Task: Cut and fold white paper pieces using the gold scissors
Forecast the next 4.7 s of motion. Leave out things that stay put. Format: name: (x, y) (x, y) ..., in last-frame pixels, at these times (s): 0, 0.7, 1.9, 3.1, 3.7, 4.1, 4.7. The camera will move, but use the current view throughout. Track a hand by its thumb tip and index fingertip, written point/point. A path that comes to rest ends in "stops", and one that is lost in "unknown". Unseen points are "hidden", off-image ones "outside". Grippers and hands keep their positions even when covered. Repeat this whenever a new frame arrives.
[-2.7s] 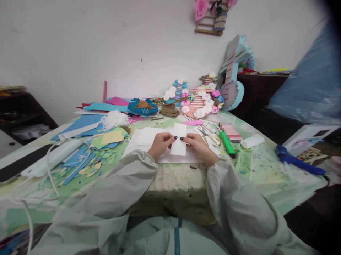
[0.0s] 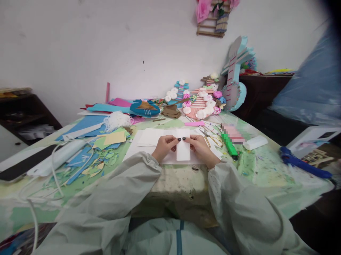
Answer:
white paper piece: (183, 145) (171, 146) (175, 156) (163, 141) (170, 141) (179, 139) (179, 138)
left hand: (181, 139)/(179, 144) (170, 131)/(169, 132) (180, 142)/(178, 143) (163, 128)/(161, 129) (161, 126)/(160, 127) (154, 131)/(154, 128) (175, 150)/(176, 141)
right hand: (183, 140)/(182, 141) (178, 149)/(179, 156) (178, 147)/(179, 150) (181, 143)/(180, 148) (180, 143)/(179, 141) (181, 140)/(178, 138) (185, 140)/(181, 139)

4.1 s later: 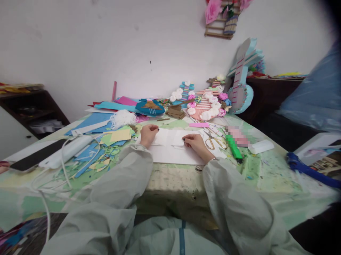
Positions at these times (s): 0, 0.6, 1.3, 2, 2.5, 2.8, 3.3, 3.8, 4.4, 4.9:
white paper piece: (161, 138) (161, 138) (161, 138) (161, 138) (158, 137) (156, 135) (156, 136) (166, 131) (182, 139) (188, 136)
left hand: (159, 130)/(159, 128) (178, 150)/(180, 142) (179, 149)/(181, 141) (179, 146)/(179, 147) (159, 134)/(153, 132) (153, 135)/(148, 130) (147, 133)/(147, 128) (164, 126)/(162, 119) (162, 124)/(165, 118) (174, 134)/(175, 134)
right hand: (185, 141)/(182, 139) (189, 140)/(185, 139) (189, 141)/(185, 141) (186, 143)/(183, 143) (186, 142)/(183, 141) (186, 142)/(183, 141) (187, 142)/(184, 141) (185, 137)/(185, 132) (188, 137)/(186, 133) (193, 133)/(191, 128)

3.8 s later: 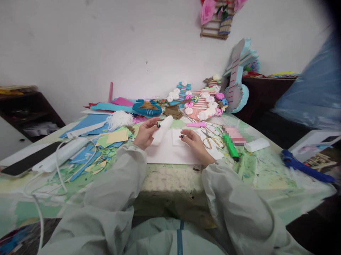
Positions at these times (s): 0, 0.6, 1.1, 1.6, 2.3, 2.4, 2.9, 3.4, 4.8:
white paper piece: (162, 131) (176, 139) (183, 135) (179, 135) (177, 136) stops
left hand: (161, 126)/(159, 119) (158, 124)/(162, 119) (171, 135)/(172, 134) (169, 131)/(166, 132) stops
right hand: (183, 137)/(182, 132) (185, 137)/(183, 132) (190, 133)/(188, 128) (190, 132)/(192, 135) stops

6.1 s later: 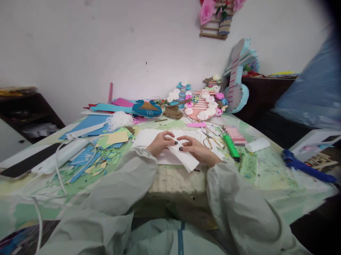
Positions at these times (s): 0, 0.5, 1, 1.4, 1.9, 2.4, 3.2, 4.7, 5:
white paper piece: (182, 154) (183, 145) (185, 146) (186, 146) (186, 146) (185, 146) stops
left hand: (178, 143)/(174, 137) (180, 140)/(178, 140) (181, 141)/(180, 139) (180, 141)/(173, 139) (180, 138)/(177, 139) (181, 140)/(177, 139) (180, 140)/(175, 140) (179, 141)/(178, 133) (178, 136)/(177, 133)
right hand: (182, 149)/(178, 139) (184, 141)/(184, 135) (185, 137)/(184, 138) (186, 136)/(185, 138) (186, 135)/(187, 138) (186, 135)/(186, 139) (182, 140)/(183, 138) (181, 145)/(182, 138) (181, 145)/(182, 138)

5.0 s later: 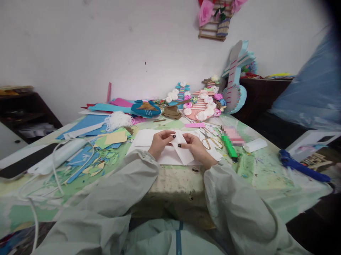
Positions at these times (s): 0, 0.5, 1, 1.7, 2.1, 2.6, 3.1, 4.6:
white paper piece: (182, 148) (182, 152) (183, 152) (185, 151) (181, 152) (177, 147) (185, 134) (186, 132)
left hand: (176, 136)/(176, 133) (179, 141)/(178, 136) (178, 139)/(178, 137) (178, 140)/(177, 135) (175, 140)/(176, 134) (172, 134)/(170, 130) (182, 145)/(176, 143) (180, 143)/(177, 142)
right hand: (179, 146)/(180, 139) (180, 142)/(180, 140) (181, 141)/(181, 141) (184, 136)/(183, 142) (178, 141)/(179, 147) (179, 142)/(181, 147) (189, 132)/(188, 133) (190, 132)/(188, 132)

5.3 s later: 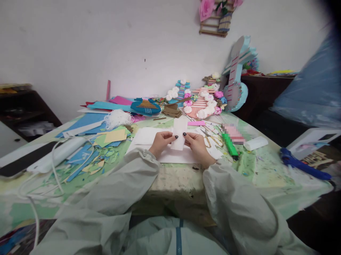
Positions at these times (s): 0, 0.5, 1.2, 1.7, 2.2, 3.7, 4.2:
white paper piece: (179, 134) (179, 133) (177, 132) (174, 132) (179, 136) (185, 142) (184, 148)
left hand: (179, 137)/(177, 138) (178, 136)/(177, 137) (176, 135)/(175, 135) (174, 132)/(172, 134) (179, 137)/(177, 138) (184, 143)/(180, 148) (183, 146)/(179, 148)
right hand: (183, 134)/(181, 135) (180, 137)/(180, 139) (182, 135)/(184, 137) (181, 136)/(182, 139) (180, 138)/(180, 145) (188, 132)/(188, 126) (190, 132)/(192, 132)

